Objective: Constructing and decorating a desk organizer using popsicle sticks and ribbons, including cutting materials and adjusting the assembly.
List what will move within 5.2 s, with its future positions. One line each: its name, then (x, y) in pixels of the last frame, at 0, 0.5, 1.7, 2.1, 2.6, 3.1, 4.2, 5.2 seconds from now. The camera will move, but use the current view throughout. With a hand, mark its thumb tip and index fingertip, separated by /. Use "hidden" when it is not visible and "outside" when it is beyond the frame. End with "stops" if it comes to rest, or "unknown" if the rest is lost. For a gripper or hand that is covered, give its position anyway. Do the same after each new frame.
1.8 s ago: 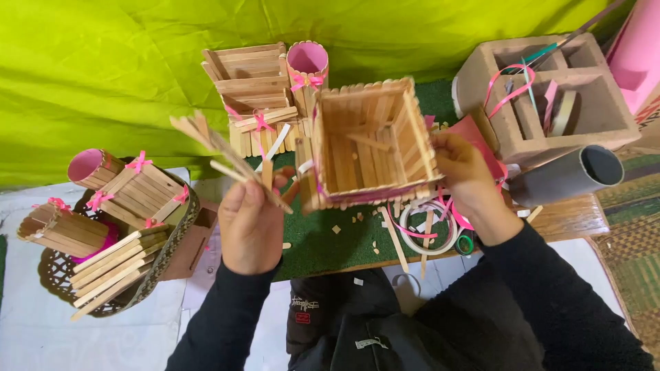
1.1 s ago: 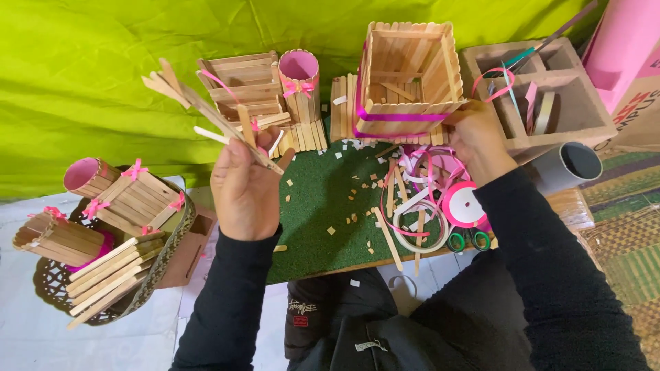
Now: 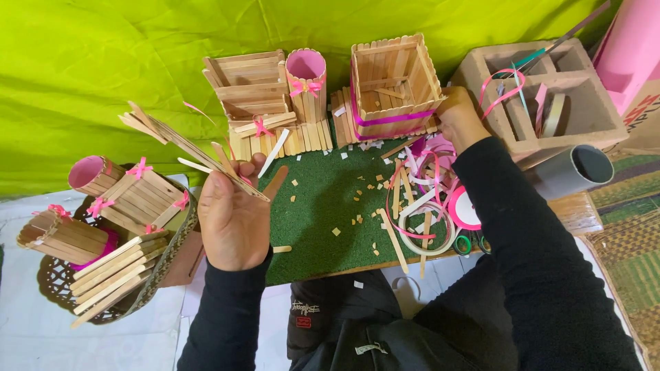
bunch of popsicle sticks with a ribbon scrap: (202, 157) (205, 155) (194, 168) (173, 195) (174, 200) (172, 206) (368, 228) (362, 202)
left hand: (213, 173)/(235, 163) (218, 171)/(238, 162) (203, 183)/(223, 173) (191, 213)/(208, 204) (189, 222)/(205, 212) (188, 225)/(203, 217) (363, 255)/(369, 254) (355, 221)/(336, 195)
right hand: (424, 102)/(424, 94) (421, 106)/(421, 94) (454, 127)/(447, 123) (337, 148)/(336, 144) (337, 148)/(340, 145) (355, 172)/(351, 173) (391, 241)/(379, 235) (378, 214)/(384, 189)

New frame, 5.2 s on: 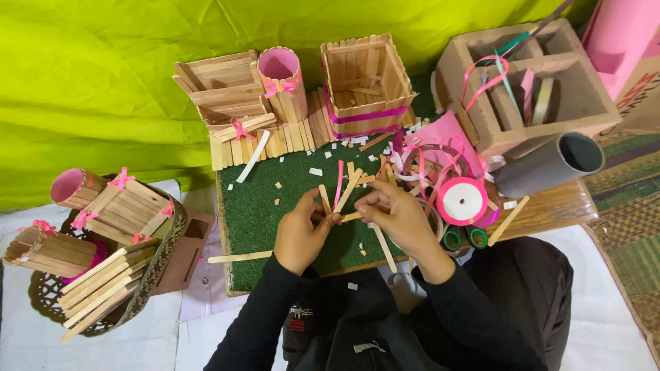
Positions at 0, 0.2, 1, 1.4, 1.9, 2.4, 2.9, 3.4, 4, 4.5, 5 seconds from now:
bunch of popsicle sticks with a ribbon scrap: (341, 200) (338, 197) (340, 182) stops
white tape roll: (404, 229) (404, 229) (404, 229) (404, 229) (396, 204) (382, 198) (370, 220) (376, 214) (369, 216) (353, 205) (354, 204)
left hand: (338, 218)/(319, 193) (333, 216)/(313, 185) (328, 209)/(311, 183) (323, 210)/(321, 209) (372, 228)/(377, 197) (359, 195)/(365, 184) (369, 237)/(371, 206) (379, 220)/(376, 218) (370, 223)/(366, 218) stops
right hand: (361, 210)/(368, 184) (365, 209)/(370, 181) (451, 179)/(449, 177) (440, 215)/(434, 216) (416, 227)/(409, 212) (422, 192)/(418, 174) (401, 214)/(401, 206) (391, 207)/(387, 207) (393, 224)/(396, 186) (392, 221)/(393, 209) (394, 222)/(406, 191)

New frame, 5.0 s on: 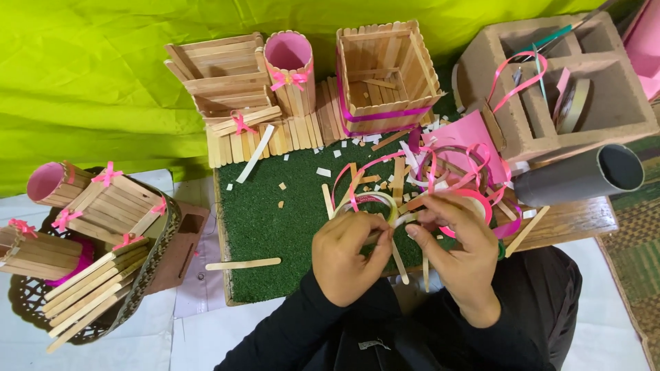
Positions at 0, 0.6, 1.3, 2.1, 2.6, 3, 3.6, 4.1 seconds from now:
white tape roll: (367, 211) (362, 202) (354, 205) (346, 211) (355, 216) (296, 180) (290, 185) (313, 196)
green and black scissors: (478, 245) (478, 245) (478, 245) (529, 244) (449, 224) (479, 201) (407, 227) (370, 220)
left hand: (386, 234)/(385, 227) (356, 216)/(352, 210) (332, 212)/(337, 187) (345, 215)/(349, 196) (352, 215)/(351, 189) (301, 209)/(293, 167) (299, 208)/(304, 189) (314, 211)/(324, 194)
right hand: (411, 232)/(426, 199) (482, 202)/(488, 186) (483, 249)/(495, 233) (547, 274)/(555, 241) (464, 258)/(461, 204) (491, 229)/(504, 192) (431, 253)/(413, 208) (392, 241)/(381, 205)

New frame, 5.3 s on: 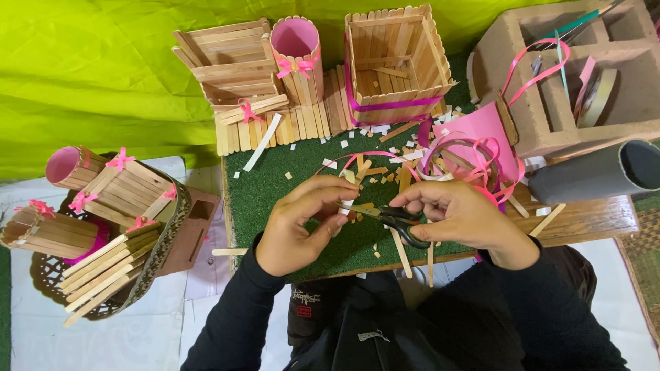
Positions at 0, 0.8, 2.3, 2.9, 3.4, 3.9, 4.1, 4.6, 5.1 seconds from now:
white tape roll: (335, 201) (335, 194) (316, 192) stops
green and black scissors: (390, 217) (435, 208) (450, 203) (450, 193) (469, 185) (486, 226) (475, 233) (469, 239) (491, 216)
small piece of white tape: hidden hidden (397, 190) (395, 196) (400, 195) (417, 186) (418, 187) (424, 190) (425, 193)
left hand: (346, 212)/(357, 193) (339, 207)/(330, 149) (390, 195)/(387, 196) (388, 193)/(391, 192) (402, 207)/(380, 164) (387, 218)/(373, 165) (387, 242)/(374, 167) (396, 250)/(385, 180) (385, 253)/(365, 161)
right hand: (410, 238)/(400, 208) (442, 229)/(440, 194) (404, 194)/(445, 174) (403, 199)/(424, 176) (408, 193)/(443, 174) (421, 206)/(468, 186) (416, 209)/(457, 193) (423, 211)/(462, 195) (428, 212)/(463, 188)

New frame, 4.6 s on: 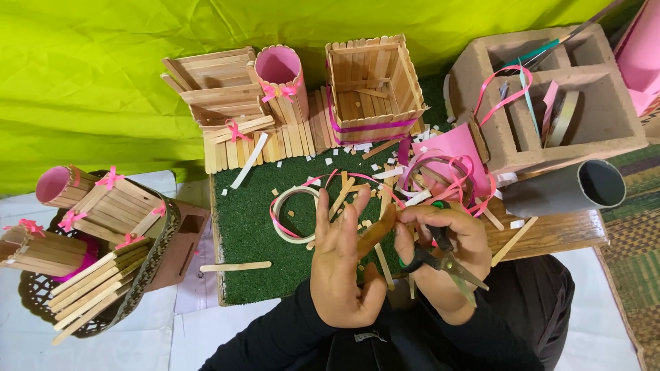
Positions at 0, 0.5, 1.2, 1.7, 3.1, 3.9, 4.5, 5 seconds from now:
green and black scissors: (441, 259) (461, 236) (467, 224) (464, 238) (453, 266) (413, 294) (421, 295) (423, 292)
small piece of white tape: (397, 213) (399, 215) (402, 213) (396, 215) (400, 237) (396, 236) (404, 240) (409, 241)
left hand: (374, 270)/(356, 208) (362, 274)/(339, 189) (372, 259)/(357, 217) (359, 269)/(334, 188) (352, 291)/(330, 188) (380, 257)/(332, 185) (374, 259)/(356, 198) (372, 268)/(381, 207)
right hand: (399, 231)/(433, 217) (403, 232)/(435, 209) (407, 232)/(434, 203) (402, 232)/(435, 205) (408, 240)/(433, 227) (397, 247)/(410, 265) (401, 248)/(420, 270) (408, 253)/(420, 268)

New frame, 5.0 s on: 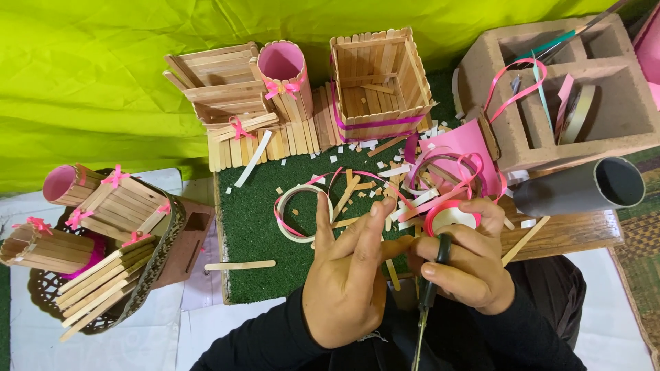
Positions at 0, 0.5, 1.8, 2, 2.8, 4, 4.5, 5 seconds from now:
green and black scissors: (428, 292) (428, 296) (424, 303) (421, 304) (421, 310) (394, 248) (384, 249) (421, 272)
left hand: (376, 267)/(385, 205) (377, 271)/(377, 204) (378, 267)/(372, 203) (378, 267)/(373, 203) (366, 273)/(354, 184) (379, 235)/(391, 232) (374, 237)/(391, 230) (317, 258)/(310, 174)
right hand: (413, 252)/(425, 267) (413, 260)/(438, 276) (406, 269)/(435, 287) (409, 264)/(427, 286) (411, 259)/(420, 289) (397, 254)/(391, 216) (364, 245)/(374, 233) (415, 260)/(401, 247)

